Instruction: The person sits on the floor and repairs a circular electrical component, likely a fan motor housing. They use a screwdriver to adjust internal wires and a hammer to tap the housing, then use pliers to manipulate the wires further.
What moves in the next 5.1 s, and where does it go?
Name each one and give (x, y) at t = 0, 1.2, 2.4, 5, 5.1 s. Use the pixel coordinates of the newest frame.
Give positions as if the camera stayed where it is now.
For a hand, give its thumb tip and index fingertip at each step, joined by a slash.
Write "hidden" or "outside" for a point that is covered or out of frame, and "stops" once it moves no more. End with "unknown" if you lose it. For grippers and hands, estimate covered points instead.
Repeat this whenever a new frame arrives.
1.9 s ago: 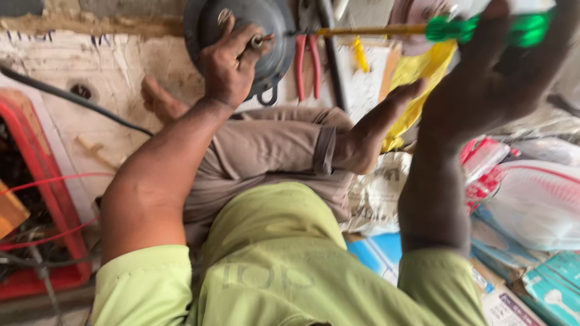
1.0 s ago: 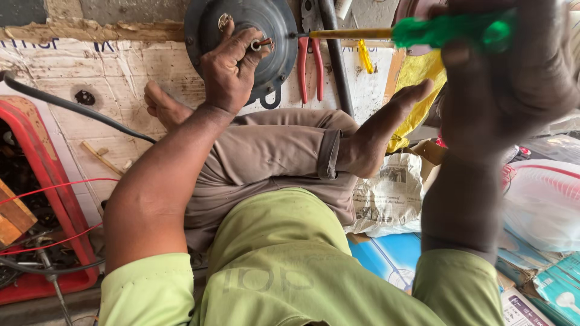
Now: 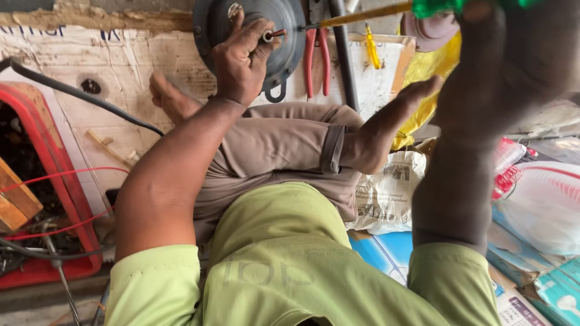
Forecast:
round dark grey fan motor housing: (250, 34) (206, 17) hidden (226, 32) (210, 24)
long screwdriver with green handle and yellow shaft: (399, 8) (325, 120) (310, 132) (311, 131) (325, 125)
left hand: (278, 36)/(271, 20) (230, 29)/outside unknown
right hand: outside (345, 159)/(347, 139) (341, 199)/(339, 188) (339, 199)/(325, 175) (344, 190)/(335, 163)

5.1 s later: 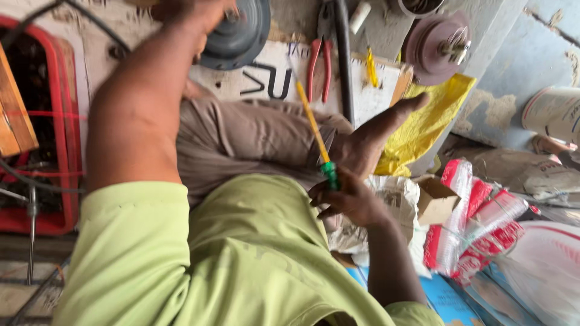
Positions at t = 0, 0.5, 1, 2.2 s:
round dark grey fan motor housing: (227, 22) (229, 36) hidden (241, 36)
long screwdriver with green handle and yellow shaft: (314, 127) (324, 134) (312, 137) (321, 136)
right hand: (324, 194)/(320, 168) (357, 184)/(358, 164) (338, 186)/(342, 170) (346, 175)/(344, 170)

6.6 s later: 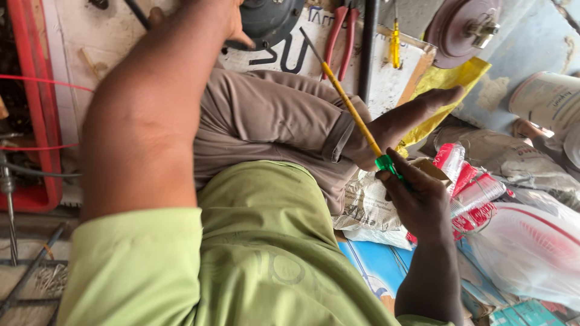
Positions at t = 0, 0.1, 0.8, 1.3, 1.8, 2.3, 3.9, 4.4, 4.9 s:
round dark grey fan motor housing: hidden (263, 10) (289, 20) (290, 21) (267, 13) (281, 12) (252, 11) (252, 15) (252, 18)
long screwdriver with green handle and yellow shaft: (353, 111) (354, 111) (337, 119) (337, 120) (338, 120) (340, 128) (324, 124) (330, 105) (357, 119)
right hand: (385, 176)/(389, 151) (383, 179)/(388, 155) (356, 180)/(361, 160) (362, 176)/(363, 158) (358, 190)/(363, 170) (359, 208)/(366, 200) (333, 218)/(331, 200) (350, 232)/(341, 199) (384, 188)/(363, 166)

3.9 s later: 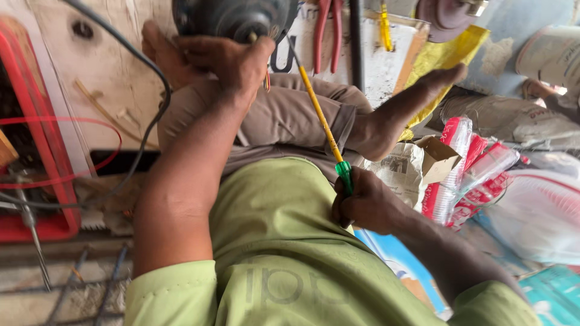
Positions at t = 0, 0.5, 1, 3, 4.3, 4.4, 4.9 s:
round dark grey fan motor housing: (236, 13) (236, 16) (236, 20) hidden outside outside outside
long screwdriver with green handle and yellow shaft: (322, 118) (323, 98) (354, 113) (399, 44) outside stops
small yellow screwdriver: (384, 22) (384, 22) (384, 22) (384, 22) (384, 22) (384, 17) (366, 19)
right hand: (343, 209)/(339, 191) (359, 223)/(347, 191) (390, 174)/(365, 156) (369, 78)/(361, 68) (369, 19)/outside (385, 29)/(393, 6) (372, 43)/(373, 27)

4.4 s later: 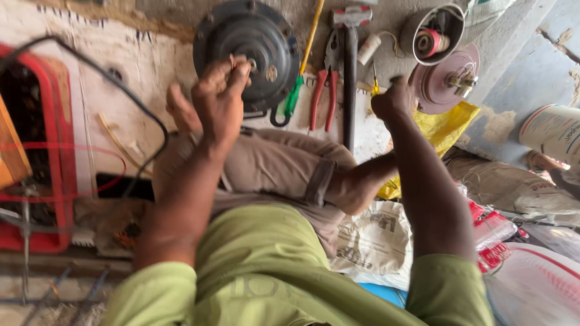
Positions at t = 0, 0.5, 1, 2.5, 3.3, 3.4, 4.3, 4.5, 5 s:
round dark grey fan motor housing: (246, 56) (245, 53) (245, 53) (257, 66) (266, 75) (259, 71) (252, 67) (252, 68) (256, 74)
small yellow screwdriver: (375, 86) (349, 83) (273, 90) (203, 83) hidden hidden (218, 92) (222, 95) hidden
hammer with black handle: (350, 78) (350, 78) (350, 78) (350, 78) (350, 78) (350, 78) (373, 73) (402, 64) (426, 91)
left hand: (246, 65)/(245, 56) (261, 103)/(254, 92) (260, 113)/(250, 105) (298, 74)/(279, 101) (297, 100)/(290, 114) (295, 98)/(290, 111) (306, 84)/(297, 82) (308, 87)/(296, 94) (298, 103)/(283, 113)
right hand: (381, 93)/(389, 75) (365, 106)/(367, 92) (295, 121)/(292, 108) (259, 30)/(278, 44) (310, 15)/(315, 24) (341, 27)/(353, 30) (363, 64)/(378, 38) (394, 50)/(402, 27) (423, 55)/(412, 60)

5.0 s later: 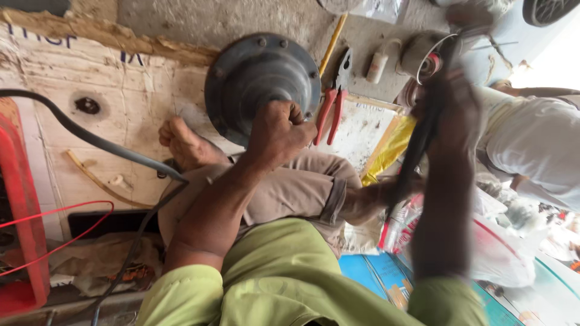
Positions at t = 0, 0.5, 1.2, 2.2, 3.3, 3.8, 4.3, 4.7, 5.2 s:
round dark grey fan motor housing: (263, 91) (255, 79) (265, 81) (256, 88) (243, 78) (241, 69) (263, 84) (264, 89) (246, 86)
small yellow screwdriver: hidden hidden (289, 163) hidden (276, 117) (280, 110) (295, 127) (306, 145) (270, 170)
hammer with black handle: (428, 118) (426, 109) (354, 109) (354, 109) (403, 157) (334, 149) (340, 115) stops
left hand: (311, 125)/(294, 134) (298, 117)/(286, 126) (305, 112)/(289, 125) (313, 118)/(301, 128) (234, 68)/(231, 106) (218, 63)/(217, 99) (260, 75)/(251, 109) (294, 100)/(278, 126) (320, 109)/(295, 119)
right hand: (430, 85)/(418, 86) (443, 71)/(429, 75) (374, 72)/(364, 74) (354, 76)/(360, 71) (441, 134)/(415, 130) (379, 104)/(365, 110) (366, 86)/(359, 82) (329, 73)/(318, 64) (356, 74)/(359, 70)

